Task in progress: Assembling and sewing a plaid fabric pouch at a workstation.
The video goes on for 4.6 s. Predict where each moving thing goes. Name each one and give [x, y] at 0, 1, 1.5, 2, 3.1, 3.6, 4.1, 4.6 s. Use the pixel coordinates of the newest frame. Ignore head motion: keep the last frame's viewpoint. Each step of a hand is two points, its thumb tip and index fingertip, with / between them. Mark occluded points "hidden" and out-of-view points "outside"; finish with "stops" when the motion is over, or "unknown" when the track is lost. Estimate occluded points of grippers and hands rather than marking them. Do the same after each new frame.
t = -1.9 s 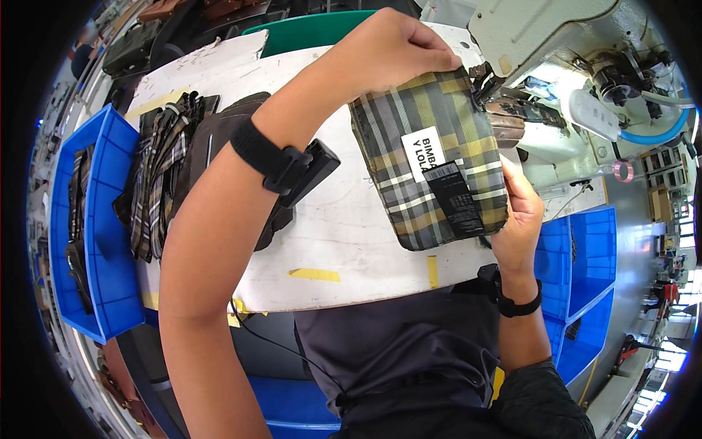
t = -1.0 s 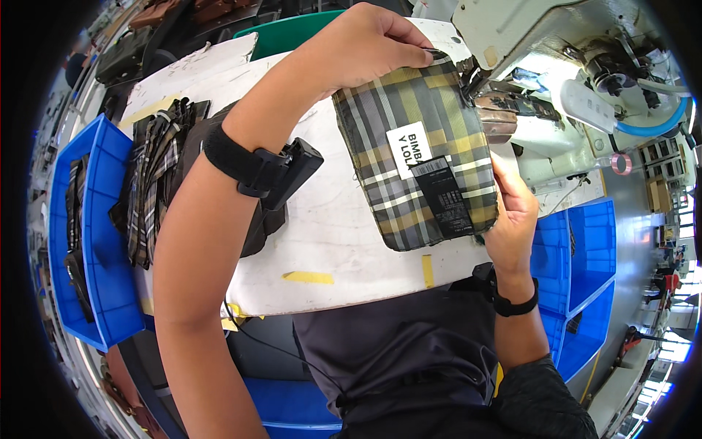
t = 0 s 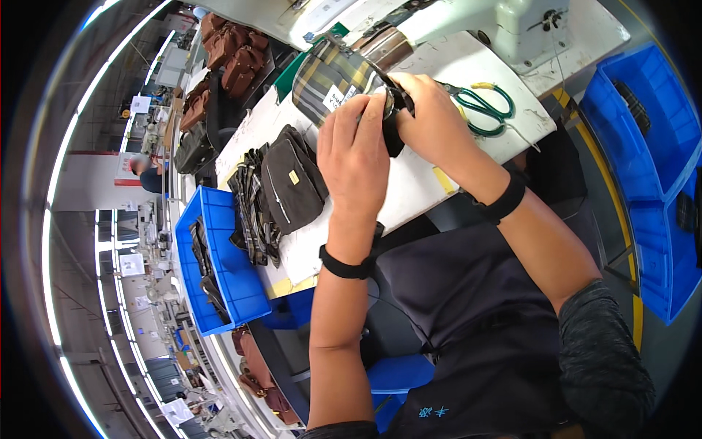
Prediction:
plaid pouch with white label: [342, 90] [330, 97] [328, 94] [314, 79] [347, 90] [350, 105] [346, 108] [345, 102]
left hand: [374, 119]/[380, 96] [386, 127]/[389, 103] [385, 126]/[390, 101] [368, 97]/[371, 79] [331, 82]/[340, 62] [349, 80]/[351, 63] [341, 86]/[355, 67] [344, 78]/[349, 62]
right hand: [404, 103]/[392, 79] [406, 123]/[390, 109] [407, 121]/[392, 102] [385, 92]/[375, 82] [357, 90]/[373, 71] [367, 79]/[368, 89] [371, 94]/[370, 83] [367, 73]/[373, 75]

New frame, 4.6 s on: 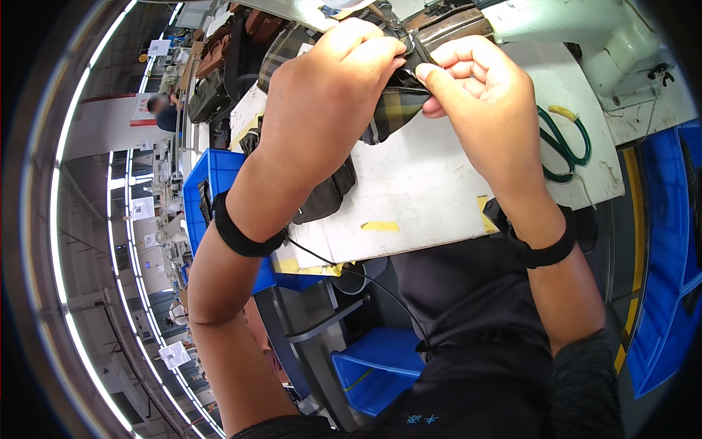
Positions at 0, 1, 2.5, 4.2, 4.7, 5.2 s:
plaid pouch with white label: [386, 104] [383, 103] [382, 101] [403, 90] [402, 105] [381, 114]
left hand: [390, 67]/[400, 46] [380, 67]/[393, 45] [371, 67]/[393, 48] [399, 67]/[390, 55] [400, 93]/[402, 68] [372, 88]/[383, 64]
right hand: [425, 68]/[432, 70] [416, 72]/[434, 101] [420, 63]/[431, 99] [419, 98]/[430, 84] [432, 120]/[421, 110] [428, 121]/[411, 111]

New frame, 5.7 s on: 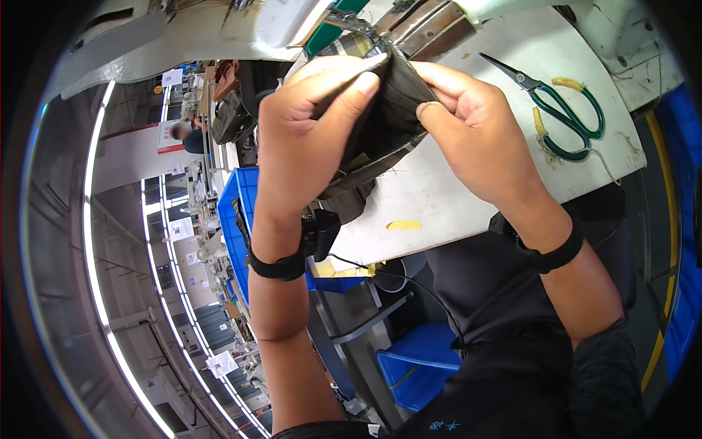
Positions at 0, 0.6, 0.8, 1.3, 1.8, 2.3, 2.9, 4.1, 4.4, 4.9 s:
plaid pouch with white label: [378, 121] [356, 124] [356, 120] [388, 113] [396, 107] [398, 124] [391, 133] [384, 112] [390, 115] [397, 149]
left hand: [369, 86]/[370, 65] [317, 71]/[341, 60] [316, 72]/[341, 61] [378, 92]/[376, 69] [383, 77]/[381, 55] [371, 101]/[385, 58] [363, 102]/[388, 74] [356, 89]/[369, 58] [354, 80]/[372, 55] [363, 71]/[366, 44]
right hand: [422, 103]/[390, 74] [415, 103]/[388, 72] [417, 102]/[390, 87] [419, 117]/[391, 89] [408, 91]/[386, 74] [399, 76]/[405, 80] [420, 109]/[407, 88] [397, 58]/[418, 71] [382, 64]/[407, 105] [387, 76]/[403, 93]

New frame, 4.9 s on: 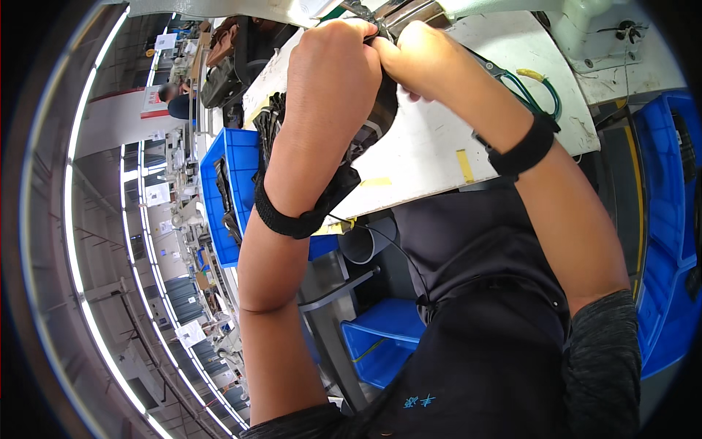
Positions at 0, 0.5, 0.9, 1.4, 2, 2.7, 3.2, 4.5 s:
plaid pouch with white label: [381, 110] [289, 106] [309, 87] [373, 89] [371, 90] [363, 84] [348, 63] [358, 40]
left hand: [363, 45]/[368, 25] [371, 44]/[370, 29] [380, 39]/[376, 32] [327, 79]/[329, 77] [352, 115]/[359, 101] [335, 133]/[335, 107] [318, 93]/[321, 77] [331, 81]/[316, 62]
right hand: [381, 52]/[392, 69] [387, 48]/[393, 68] [392, 43]/[390, 63] [396, 45]/[392, 52] [397, 49]/[411, 53] [392, 45]/[397, 58] [394, 45]/[407, 57] [539, 116]/[549, 99]

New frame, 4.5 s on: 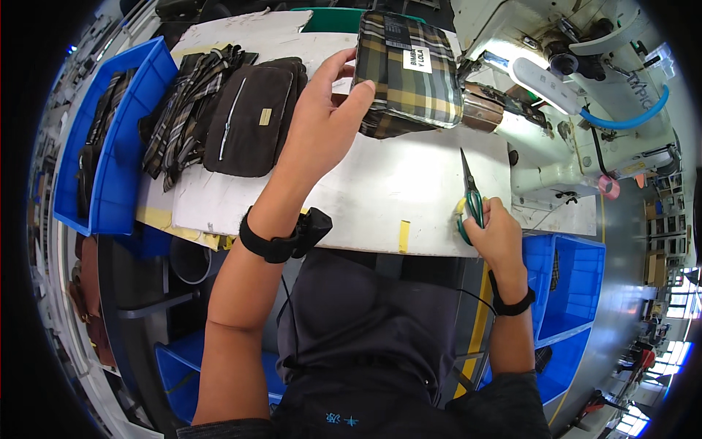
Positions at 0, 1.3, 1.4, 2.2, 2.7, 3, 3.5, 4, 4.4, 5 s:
plaid pouch with white label: [406, 75] [363, 17] hidden hidden hidden hidden hidden hidden hidden hidden
green-handled scissors: [471, 198] [469, 207] [476, 201] [476, 171] [474, 174] [481, 172] [481, 171] [480, 173] [478, 169] [486, 178]
plaid fabric strip loop: hidden hidden hidden hidden hidden [168, 132] [174, 115] [173, 121] [154, 118] [378, 325]
left hand: [367, 86]/[355, 55] [255, 5]/outside [188, 46]/[171, 22] [109, 141]/[110, 140] [106, 117]/[109, 109] [184, 96]/[182, 92] [183, 111]/[174, 114] [184, 105]/[177, 110] [162, 84]/[166, 88] [347, 358]/[342, 333]
right hand: [470, 219]/[483, 210] [462, 220]/[476, 218] [472, 214]/[484, 207] [489, 198]/[494, 177] [481, 199]/[489, 178] [489, 196]/[494, 175] [488, 195]/[494, 175] [486, 199]/[494, 179] [485, 193]/[492, 175] [369, 354]/[385, 319]

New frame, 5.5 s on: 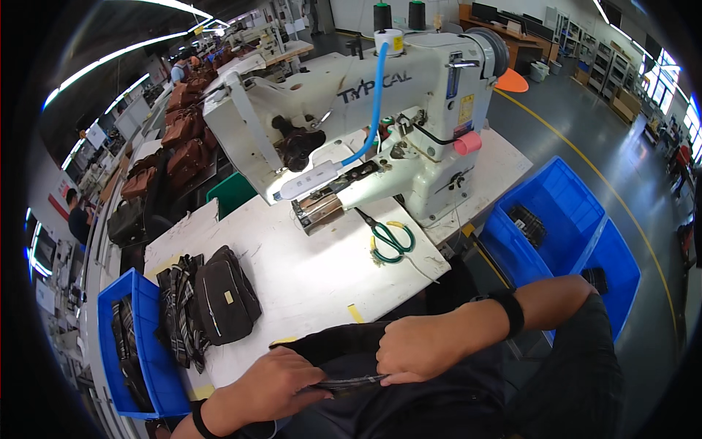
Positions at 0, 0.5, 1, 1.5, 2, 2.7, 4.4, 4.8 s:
plaid fabric strip loop: [340, 357] [365, 368] [334, 306] [334, 297] [326, 302] stops
dark zippered panel with plaid lining: [226, 296] [226, 296] [226, 296] [226, 296] [226, 295] [292, 368] [458, 368] [466, 345]
left hand: [330, 400]/[324, 384] [340, 415]/[334, 405] [289, 347]/[293, 339] [304, 344]/[300, 324] [236, 300]/[220, 279] [281, 360]/[271, 344] [345, 412]/[340, 404] [356, 421]/[339, 415]
right hand: [387, 383]/[403, 370] [420, 385]/[426, 376] [397, 313]/[399, 309] [387, 305]/[374, 296] [443, 310]/[431, 303] [398, 343]/[381, 331] [481, 349]/[486, 343] [488, 325]/[490, 319]

